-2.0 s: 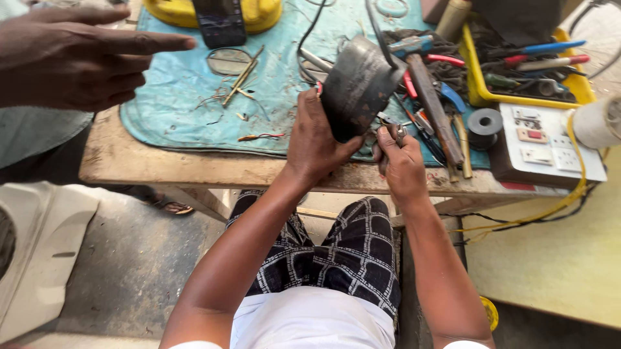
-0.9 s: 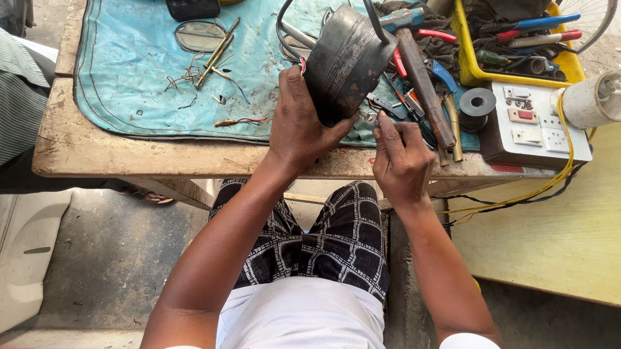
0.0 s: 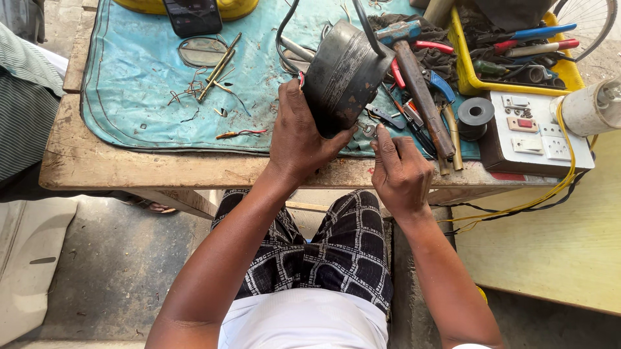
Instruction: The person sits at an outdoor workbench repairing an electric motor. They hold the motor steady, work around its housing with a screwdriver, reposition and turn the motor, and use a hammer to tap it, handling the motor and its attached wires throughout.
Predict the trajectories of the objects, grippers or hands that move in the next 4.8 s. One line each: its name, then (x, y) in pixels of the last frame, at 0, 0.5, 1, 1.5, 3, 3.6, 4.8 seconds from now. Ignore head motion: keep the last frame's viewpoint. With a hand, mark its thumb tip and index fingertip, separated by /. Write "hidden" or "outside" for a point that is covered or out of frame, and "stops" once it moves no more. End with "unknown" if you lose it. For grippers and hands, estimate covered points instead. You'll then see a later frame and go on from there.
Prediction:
small steel spanner: (372, 133) (372, 135) (379, 137) (384, 126) (374, 113) (376, 127) (369, 107)
right hand: (374, 144)/(379, 123) (376, 141)/(383, 132) (382, 131)/(383, 152) (383, 136)/(389, 136) (368, 110)/(364, 122) (371, 146)/(363, 134) (363, 109)/(364, 115)

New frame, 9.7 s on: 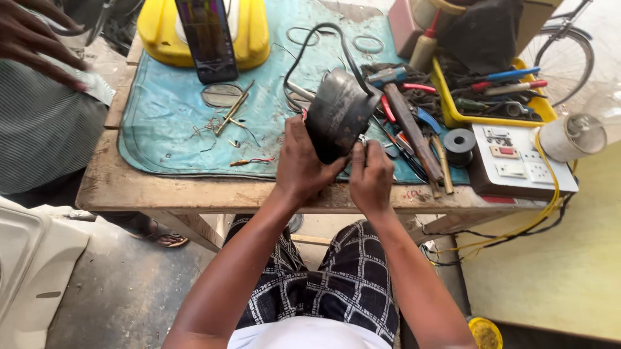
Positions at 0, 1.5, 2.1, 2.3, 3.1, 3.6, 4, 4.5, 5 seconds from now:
dark metal electric motor with cable: (339, 112) (345, 110) (344, 109) (343, 108) (343, 108) (340, 107) (346, 104) stops
small steel spanner: (363, 142) (370, 131) (363, 171) (370, 175) (365, 146) (375, 103) (370, 147) (366, 137) (380, 133)
left hand: (346, 155)/(305, 116) (355, 155)/(310, 110) (353, 152)/(309, 109) (349, 148)/(307, 106) (352, 148)/(306, 106) (351, 149)/(308, 106) (356, 142)/(312, 103) (359, 148)/(312, 101) (359, 143)/(313, 100)
right hand: (357, 143)/(362, 151) (378, 149)/(373, 144) (353, 184)/(361, 167) (358, 168)/(354, 164) (376, 140)/(375, 164) (374, 106)/(382, 108) (381, 135)/(380, 162) (373, 112)/(383, 128) (398, 92)/(395, 117)

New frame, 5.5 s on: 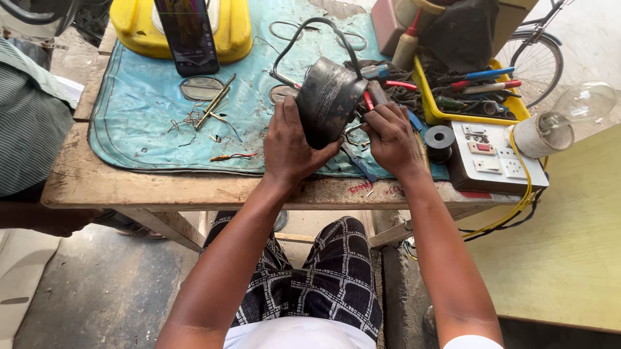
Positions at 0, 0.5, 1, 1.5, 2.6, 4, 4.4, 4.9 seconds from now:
small steel spanner: (356, 127) (357, 136) (349, 144) (345, 141) (355, 128) (374, 124) (355, 126) (353, 131)
left hand: (339, 139)/(292, 94) (338, 137)/(293, 89) (342, 136)/(299, 90) (339, 144)/(297, 92) (344, 144)/(299, 91) (339, 142)/(297, 90) (340, 143)/(296, 89) (340, 144)/(302, 101)
right hand: (365, 125)/(367, 123) (364, 134)/(366, 146) (355, 145)/(352, 162) (347, 146)/(339, 154) (375, 121)/(368, 113) (393, 122)/(389, 114) (386, 126)/(368, 113) (372, 117)/(371, 113)

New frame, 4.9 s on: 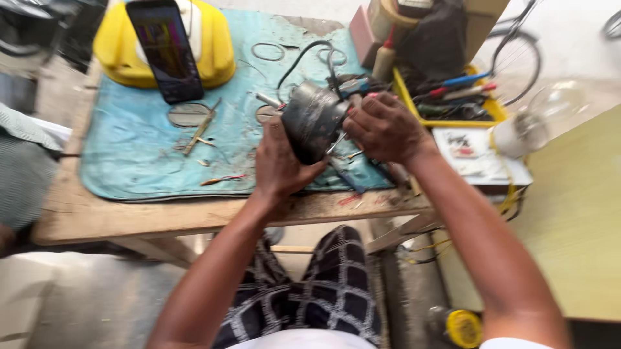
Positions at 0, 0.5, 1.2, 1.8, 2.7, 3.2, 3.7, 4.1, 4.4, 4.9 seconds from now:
left hand: (327, 156)/(286, 118) (321, 169)/(280, 126) (323, 157)/(281, 118) (326, 159)/(284, 119) (322, 165)/(282, 125) (326, 157)/(284, 117) (328, 158)/(285, 118) (328, 159)/(285, 119) (326, 161)/(285, 118) (325, 164)/(283, 124)
right hand: (354, 128)/(352, 125) (348, 144)/(346, 142) (366, 143)/(358, 134) (353, 131)/(348, 128) (345, 148)/(341, 138) (370, 137)/(353, 126) (351, 140)/(341, 134) (349, 135)/(341, 130) (349, 141)/(348, 124) (353, 122)/(354, 119)

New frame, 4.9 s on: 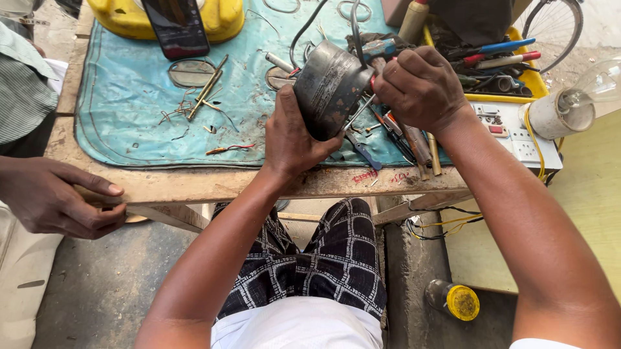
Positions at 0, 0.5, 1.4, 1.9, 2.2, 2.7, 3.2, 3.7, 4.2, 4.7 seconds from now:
dark metal electric motor with cable: (330, 89) (327, 93) (328, 87) (329, 86) (327, 90) (320, 74) (321, 84) (321, 88) (308, 102) (304, 116)
small steel spanner: (361, 110) (358, 115) (355, 109) (452, 114) (446, 196) (429, 228) (407, 224) (421, 249) (405, 234) (386, 127)
left hand: (341, 132)/(297, 84) (337, 137)/(295, 90) (335, 132)/(295, 83) (311, 139)/(290, 94) (271, 88)/(275, 80) (277, 70)/(268, 83) (284, 80)/(270, 104) (357, 63)/(302, 42) (311, 127)/(310, 59) (303, 163)/(304, 99)
right hand: (376, 85)/(378, 82) (375, 94)/(375, 89) (372, 101)/(362, 88) (463, 111)/(461, 114) (465, 189)/(460, 188) (440, 224)/(437, 224) (419, 224)/(414, 225) (430, 252)/(425, 254) (410, 240)/(405, 242) (422, 128)/(415, 123)

